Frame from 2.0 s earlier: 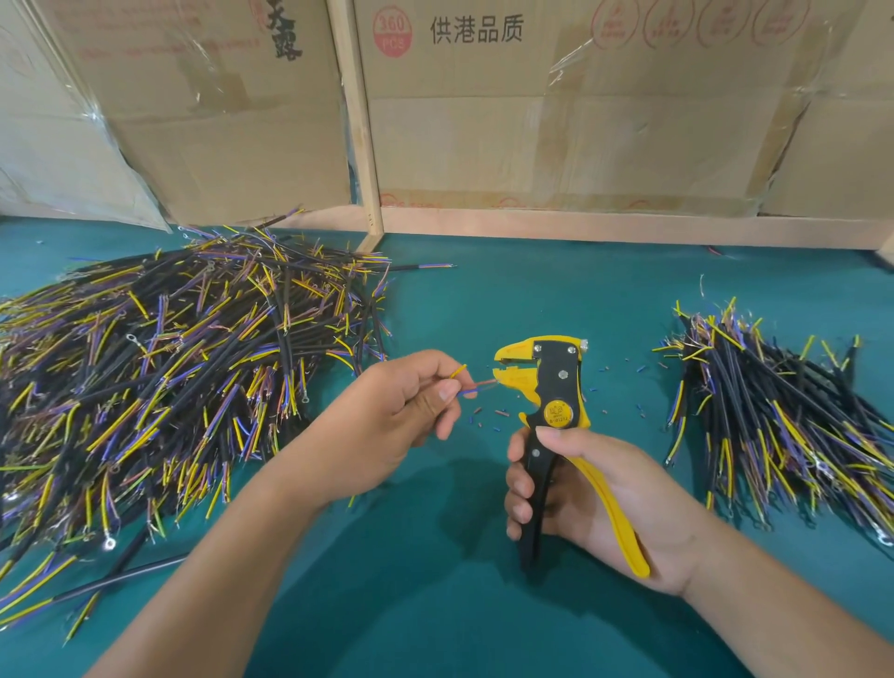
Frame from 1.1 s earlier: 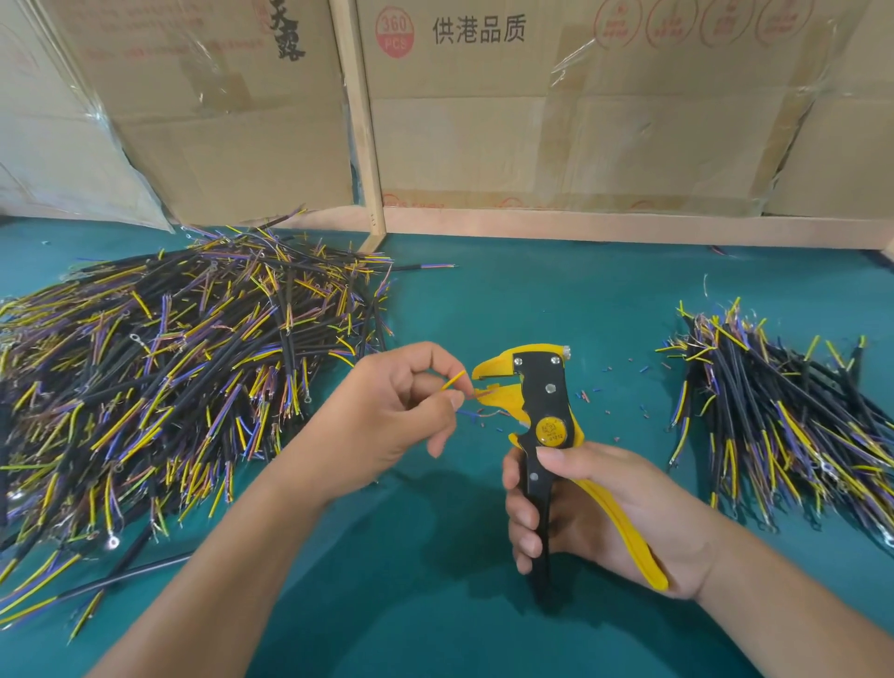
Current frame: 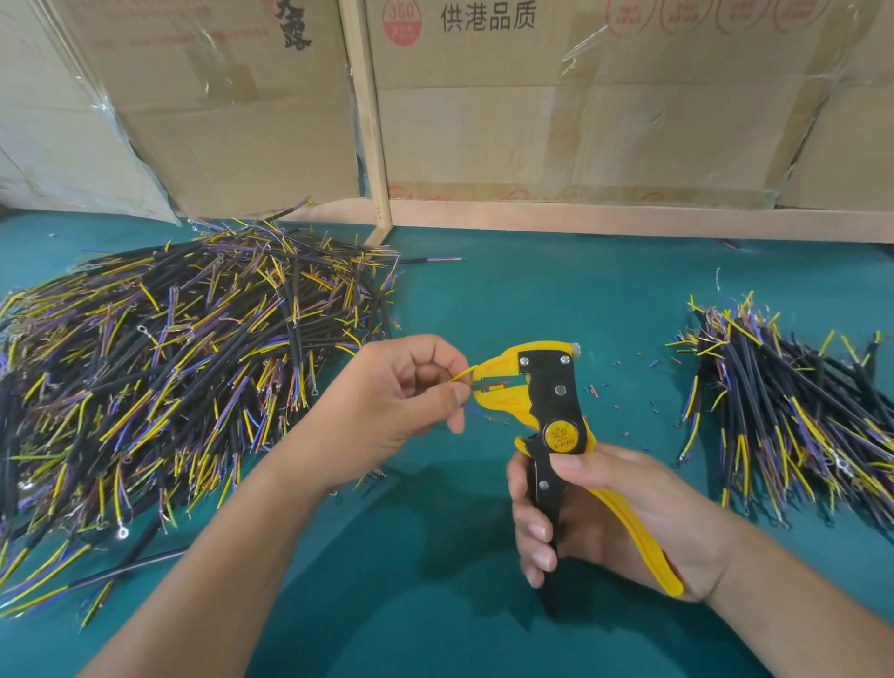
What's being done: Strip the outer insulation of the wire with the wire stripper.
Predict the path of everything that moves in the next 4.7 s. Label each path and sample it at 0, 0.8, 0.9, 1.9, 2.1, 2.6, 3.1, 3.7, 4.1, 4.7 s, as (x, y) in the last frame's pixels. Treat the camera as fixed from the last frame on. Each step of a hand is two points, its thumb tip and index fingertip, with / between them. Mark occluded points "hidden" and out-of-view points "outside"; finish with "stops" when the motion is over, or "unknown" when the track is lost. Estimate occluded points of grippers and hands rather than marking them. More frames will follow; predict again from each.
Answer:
yellow and black wire stripper: (562, 436) (567, 436) (565, 435) (567, 436) (570, 421) (562, 421) (556, 429) (552, 427) (613, 379) (586, 416)
black wire with colored leads: (448, 383) (450, 385) (449, 386) (441, 377) (450, 382) (441, 382) (428, 384) (411, 384) (385, 367) (402, 373)
left hand: (465, 384)/(466, 390) (464, 391)/(464, 398) (466, 394)/(466, 399) (470, 387)/(446, 384) (465, 390)/(454, 386) (455, 389)/(452, 390) (445, 397)/(445, 392) (433, 397)/(431, 397) (410, 384)/(402, 375) (437, 360)/(437, 353)
right hand: (541, 468)/(509, 494) (539, 466)/(529, 502) (539, 463)/(526, 501) (527, 465)/(545, 510) (535, 446)/(552, 496) (574, 394)/(544, 491) (564, 414)/(515, 483) (567, 414)/(511, 486) (615, 348)/(563, 412) (546, 450)/(509, 438)

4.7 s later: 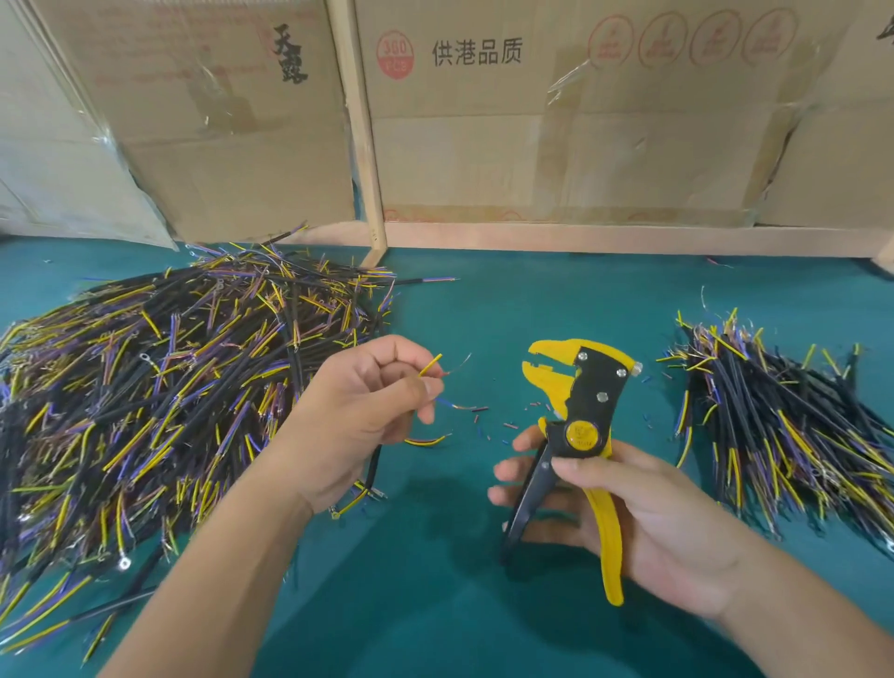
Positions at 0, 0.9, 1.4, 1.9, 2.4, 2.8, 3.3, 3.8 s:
yellow and black wire stripper: (583, 435) (568, 471) (572, 467) (580, 465) (589, 451) (599, 427) (593, 434) (593, 442)
black wire with colored leads: (404, 397) (435, 404) (442, 407) (447, 409) (457, 403) (431, 388) (454, 425) (470, 452)
left hand: (438, 383)/(437, 376) (482, 385)/(474, 371) (476, 378)/(481, 371) (478, 381)/(483, 375) (477, 398)/(481, 385) (458, 386)/(456, 371) (499, 424)/(492, 433) (522, 454)/(519, 464)
right hand: (545, 470)/(509, 458) (514, 508)/(512, 515) (516, 507)/(523, 520) (533, 471)/(537, 523) (535, 459)/(560, 513) (550, 443)/(539, 466) (549, 450)/(522, 468) (534, 457)/(529, 472)

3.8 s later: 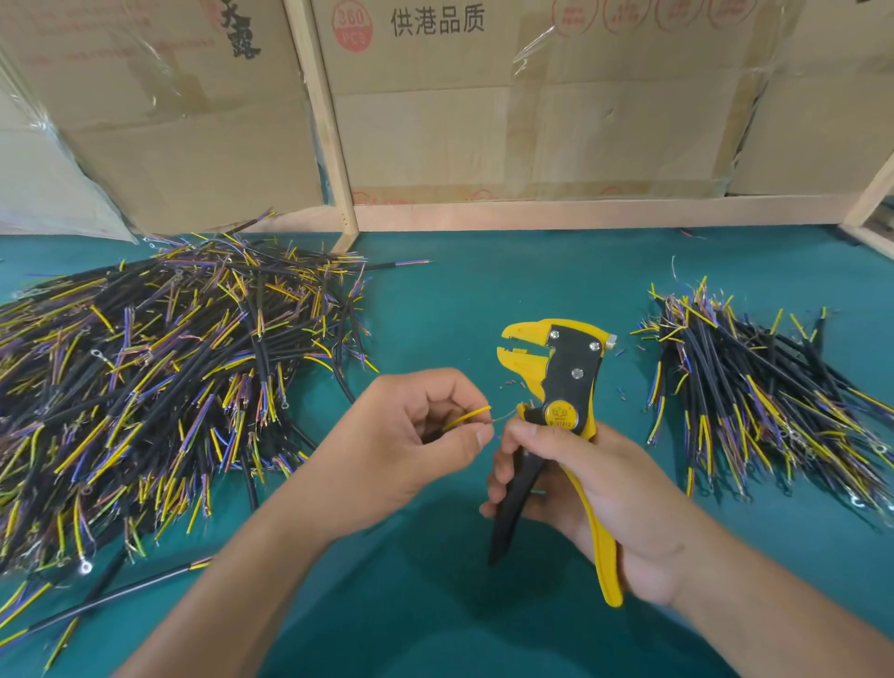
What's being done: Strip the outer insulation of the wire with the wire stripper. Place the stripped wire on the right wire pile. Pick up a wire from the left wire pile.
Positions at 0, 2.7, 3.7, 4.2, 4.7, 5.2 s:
yellow and black wire stripper: (560, 415) (551, 469) (530, 419) (525, 425) stops
black wire with colored leads: (436, 432) (720, 276) hidden hidden hidden hidden
black wire with colored leads: (345, 387) (345, 387) (345, 387) (352, 400) (371, 416) (384, 340)
left hand: (490, 431)/(486, 441) (734, 195)/(740, 206) (307, 421)/(296, 435) (345, 422)/(358, 400) (387, 426)/(385, 417) (391, 342)/(379, 356)
right hand: (502, 434)/(497, 449) (508, 454)/(492, 457) (501, 446)/(470, 454) (497, 455)/(471, 464) (500, 457)/(466, 465) (497, 452)/(475, 462)

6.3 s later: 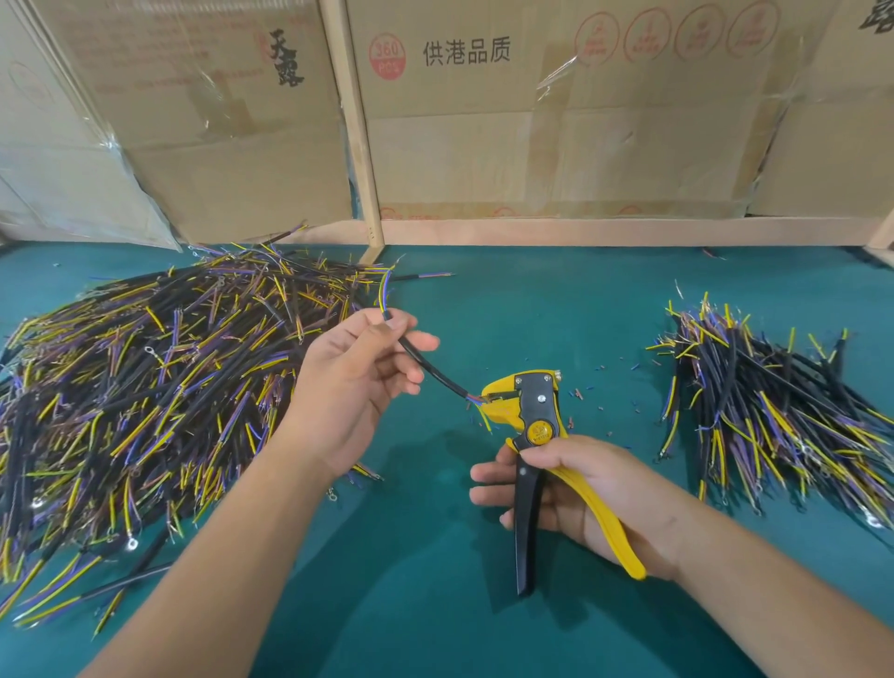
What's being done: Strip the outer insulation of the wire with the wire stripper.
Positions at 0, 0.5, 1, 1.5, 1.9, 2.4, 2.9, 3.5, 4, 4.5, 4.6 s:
yellow and black wire stripper: (539, 432) (540, 431) (540, 431) (578, 396) (566, 407) (566, 411) (577, 395) (567, 402) (559, 414) (567, 412) (573, 413)
black wire with colored leads: (422, 363) (422, 402) (418, 436) (415, 395) (423, 397) (443, 421) (424, 416) (437, 379) (440, 395) (473, 416) (480, 419)
left hand: (401, 319)/(409, 328) (408, 371)/(415, 382) (408, 456)/(432, 438) (427, 401)/(429, 399) (436, 361)/(462, 374) (449, 369)/(464, 377) (459, 372)/(484, 338) (452, 367)/(456, 375) (468, 380)/(466, 393) (505, 404)/(488, 418) (508, 405)/(492, 419)
right hand: (518, 459)/(491, 466) (517, 461)/(490, 465) (517, 457)/(493, 464) (546, 415)/(524, 416) (539, 425)/(514, 426) (537, 426)/(517, 428) (544, 404)/(515, 399) (535, 418)/(505, 413) (522, 430)/(489, 436) (518, 425)/(508, 432) (519, 426)/(511, 431)

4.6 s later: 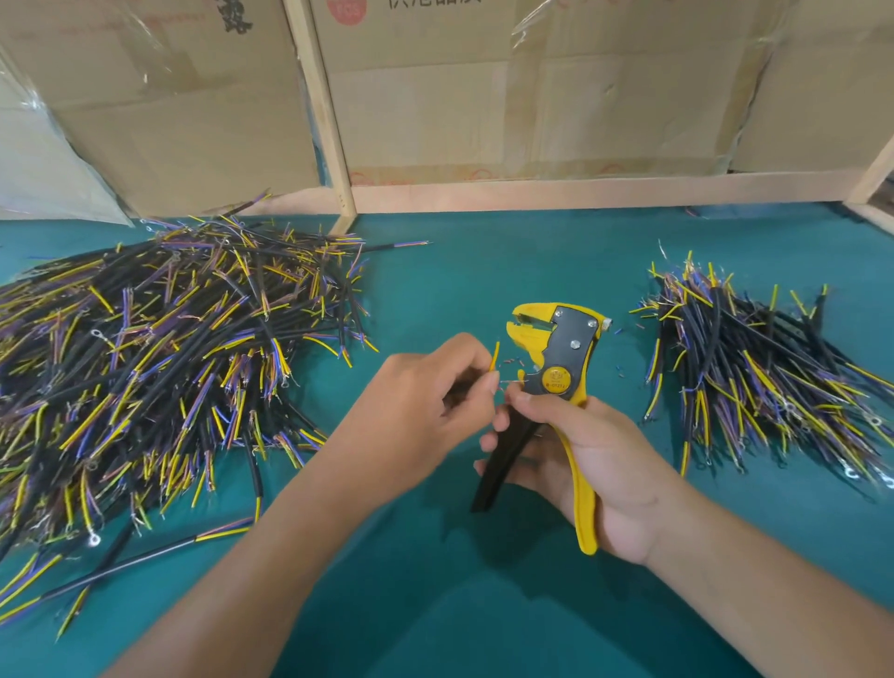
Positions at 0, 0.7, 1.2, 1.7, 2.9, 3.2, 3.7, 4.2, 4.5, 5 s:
yellow and black wire stripper: (556, 380) (552, 382) (532, 402) (540, 395) (561, 391) (579, 376) (550, 391) (545, 398) stops
black wire with colored leads: (460, 391) (424, 361) (413, 355) (414, 352) (423, 356) (406, 344) (407, 345) (414, 348) (420, 354) (428, 354)
left hand: (489, 375)/(472, 391) (453, 335)/(440, 353) (445, 327)/(432, 350) (444, 327)/(436, 343) (457, 328)/(452, 349) (438, 315)/(432, 338) (438, 322)/(428, 337) (444, 327)/(436, 339) (453, 329)/(440, 343) (459, 329)/(445, 345)
right hand: (501, 396)/(493, 403) (493, 402)/(490, 410) (489, 437)/(481, 450) (498, 427)/(486, 442) (495, 408)/(536, 447) (515, 384)/(553, 431) (498, 416)/(510, 432) (495, 424)/(509, 443) (491, 427)/(506, 446) (492, 427)/(509, 456)

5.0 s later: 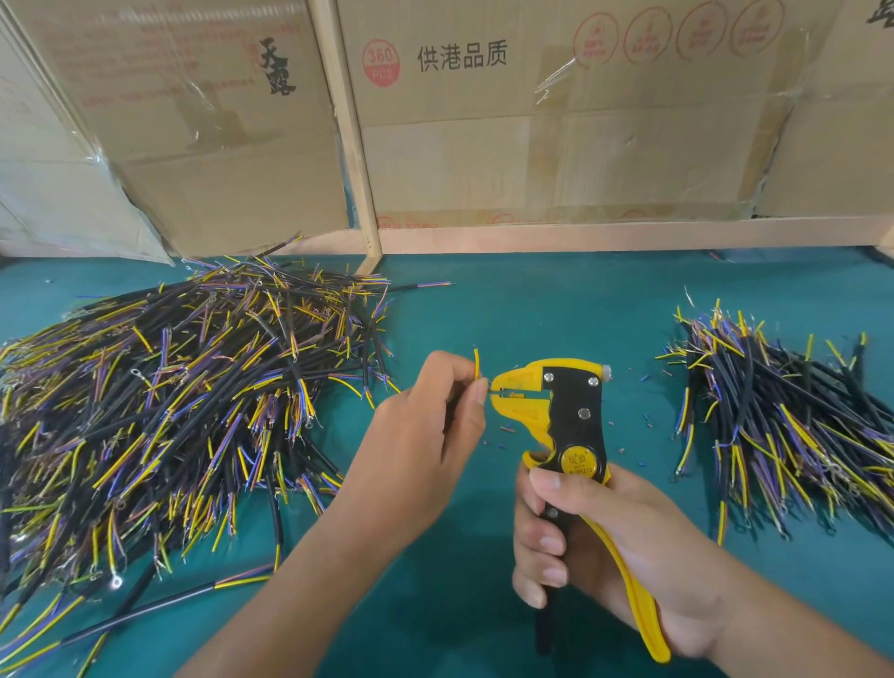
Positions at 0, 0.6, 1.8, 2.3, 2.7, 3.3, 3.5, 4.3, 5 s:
yellow and black wire stripper: (578, 463) (598, 448) (578, 460) (579, 470) (588, 466) (622, 416) (619, 413) (586, 441) (563, 434)
black wire with colored leads: (454, 405) (456, 402) (440, 414) (440, 422) (437, 426) (423, 413) (425, 413) (484, 458) (437, 398)
left hand: (486, 382)/(471, 396) (484, 387)/(474, 394) (476, 411)/(466, 411) (470, 422)/(463, 418) (474, 429)/(466, 424) (461, 413)/(451, 411) (460, 412)/(451, 410) (505, 466)/(498, 454) (473, 397)/(462, 399)
right hand: (519, 487)/(536, 516) (531, 457)/(574, 512) (534, 490)/(538, 505) (531, 503)/(541, 528) (538, 496)/(557, 530) (569, 424)/(591, 470) (573, 421)/(569, 459) (528, 467)/(539, 484) (540, 456)/(504, 467)

